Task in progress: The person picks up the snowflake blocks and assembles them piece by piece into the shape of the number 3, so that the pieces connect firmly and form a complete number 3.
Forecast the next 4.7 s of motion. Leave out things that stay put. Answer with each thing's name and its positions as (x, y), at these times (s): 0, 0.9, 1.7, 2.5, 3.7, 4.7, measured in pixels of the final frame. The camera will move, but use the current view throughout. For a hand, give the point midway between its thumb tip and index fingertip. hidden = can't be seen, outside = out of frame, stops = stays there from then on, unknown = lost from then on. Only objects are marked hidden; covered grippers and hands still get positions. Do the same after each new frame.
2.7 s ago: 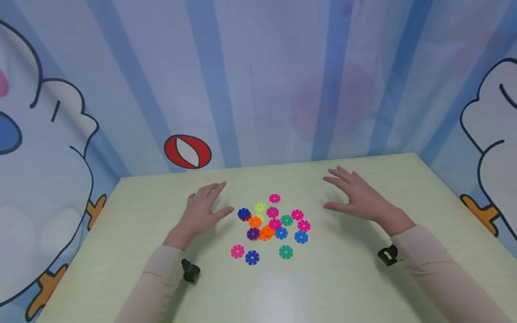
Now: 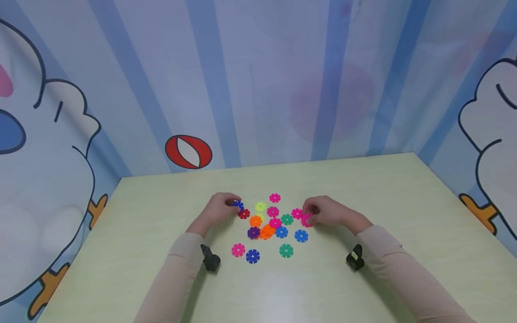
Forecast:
dark blue snowflake block: (238, 205) (256, 207) (271, 221) (272, 224) (272, 228) (270, 239)
pink snowflake block: (307, 220) (293, 208) (284, 212) (281, 217) (278, 221) (277, 227)
left hand: (242, 201) (256, 200) (271, 213) (271, 214) (271, 217) (277, 220)
right hand: (302, 214) (290, 205) (281, 211) (280, 215) (277, 220) (275, 224)

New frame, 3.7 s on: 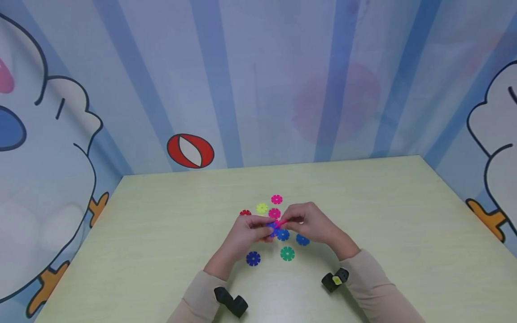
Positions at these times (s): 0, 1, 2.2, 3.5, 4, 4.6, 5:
dark blue snowflake block: (273, 230) (272, 241) (267, 239) (267, 240) stops
pink snowflake block: (279, 223) (279, 229) (273, 233) stops
light blue snowflake block: (303, 240) (303, 240) (302, 238) (296, 228) (288, 224) (285, 230) (285, 232)
left hand: (273, 219) (279, 223) (273, 223) (272, 225) (273, 226) (275, 230) (275, 231)
right hand: (278, 222) (276, 227) (296, 231) (292, 220) (285, 216) (281, 221) (280, 223)

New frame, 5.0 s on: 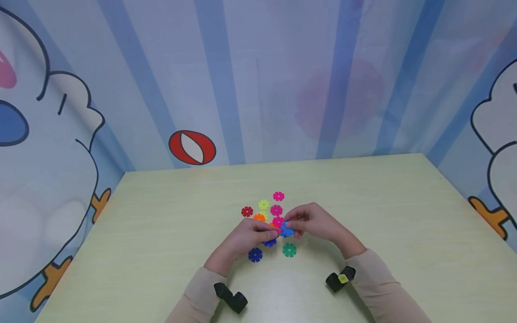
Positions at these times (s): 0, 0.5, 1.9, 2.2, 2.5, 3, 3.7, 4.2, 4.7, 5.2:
dark blue snowflake block: (270, 240) (270, 242) (270, 257) (263, 252) (261, 248) (263, 248) (264, 248) (266, 249) stops
pink snowflake block: (278, 233) (278, 235) (275, 247) (269, 242) (266, 238) (266, 238) (268, 238) (268, 238) stops
light blue snowflake block: (287, 229) (286, 230) (283, 239) (275, 234) (271, 230) (270, 230) (270, 229) (272, 229) stops
green snowflake block: (289, 249) (289, 249) (289, 249) (289, 249) (289, 249) (289, 250) (289, 244) (286, 229) (285, 224) (284, 224)
right hand: (282, 220) (280, 222) (277, 228) (280, 229) (282, 238) (283, 243) (286, 237) (285, 221) stops

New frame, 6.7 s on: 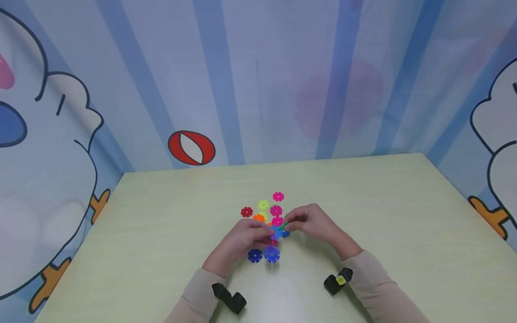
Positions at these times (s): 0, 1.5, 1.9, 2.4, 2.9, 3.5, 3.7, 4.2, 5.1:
pink snowflake block: (274, 243) (268, 253) stops
light blue snowflake block: (277, 233) (267, 242) stops
green snowflake block: (283, 227) (274, 231) stops
pink snowflake block: (300, 212) (300, 212) (301, 213) (301, 212) (302, 214) (297, 214) (291, 215) (281, 220) (279, 222)
right hand: (282, 221) (292, 209) (297, 207) (295, 208) (297, 210) (292, 206) (286, 207) (278, 211) (275, 214)

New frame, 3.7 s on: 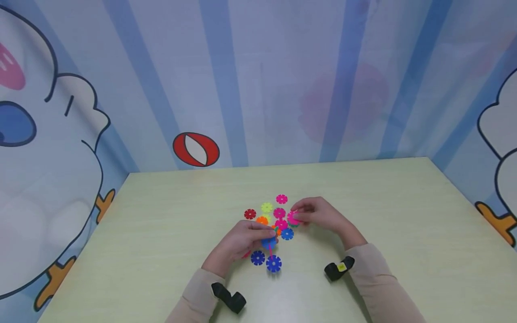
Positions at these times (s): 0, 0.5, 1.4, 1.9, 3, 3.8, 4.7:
dark blue snowflake block: (274, 264) (272, 263) (272, 265) (265, 263) (279, 269) stops
pink snowflake block: (271, 252) (271, 251) (270, 253) (265, 251) (275, 258) stops
pink snowflake block: (294, 217) (284, 223) (282, 225) (280, 227) (281, 229) (277, 231) (274, 229)
right hand: (290, 209) (281, 213) (278, 216) (278, 217) (276, 219) (274, 219) (287, 215)

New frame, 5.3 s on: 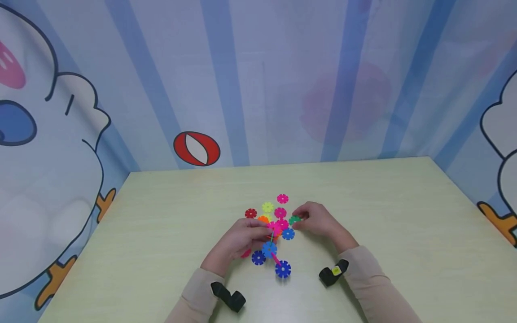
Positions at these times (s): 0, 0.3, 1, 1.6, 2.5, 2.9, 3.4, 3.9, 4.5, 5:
dark blue snowflake block: (283, 269) (283, 269) (283, 268) (282, 266) (281, 266) (280, 268) (283, 270) (288, 276) stops
pink snowflake block: (276, 259) (276, 259) (276, 258) (276, 257) (274, 256) (273, 258) (277, 260) (279, 267) stops
light blue snowflake block: (270, 249) (270, 249) (269, 249) (268, 247) (268, 247) (267, 247) (270, 249) (271, 257) stops
green snowflake block: (272, 238) (272, 237) (272, 237) (271, 235) (269, 236) (269, 238) (271, 239) (271, 246) stops
pink snowflake block: (275, 229) (275, 228) (274, 228) (274, 226) (273, 227) (273, 228) (274, 230) (272, 237) (269, 240) (268, 237)
green snowflake block: (295, 220) (296, 220) (292, 216) (284, 218) (281, 220) (280, 220) (281, 221) (279, 226) (277, 227) (273, 227)
right hand: (290, 216) (292, 216) (289, 209) (283, 213) (281, 215) (280, 217) (280, 218) (277, 223) (275, 224) (284, 223)

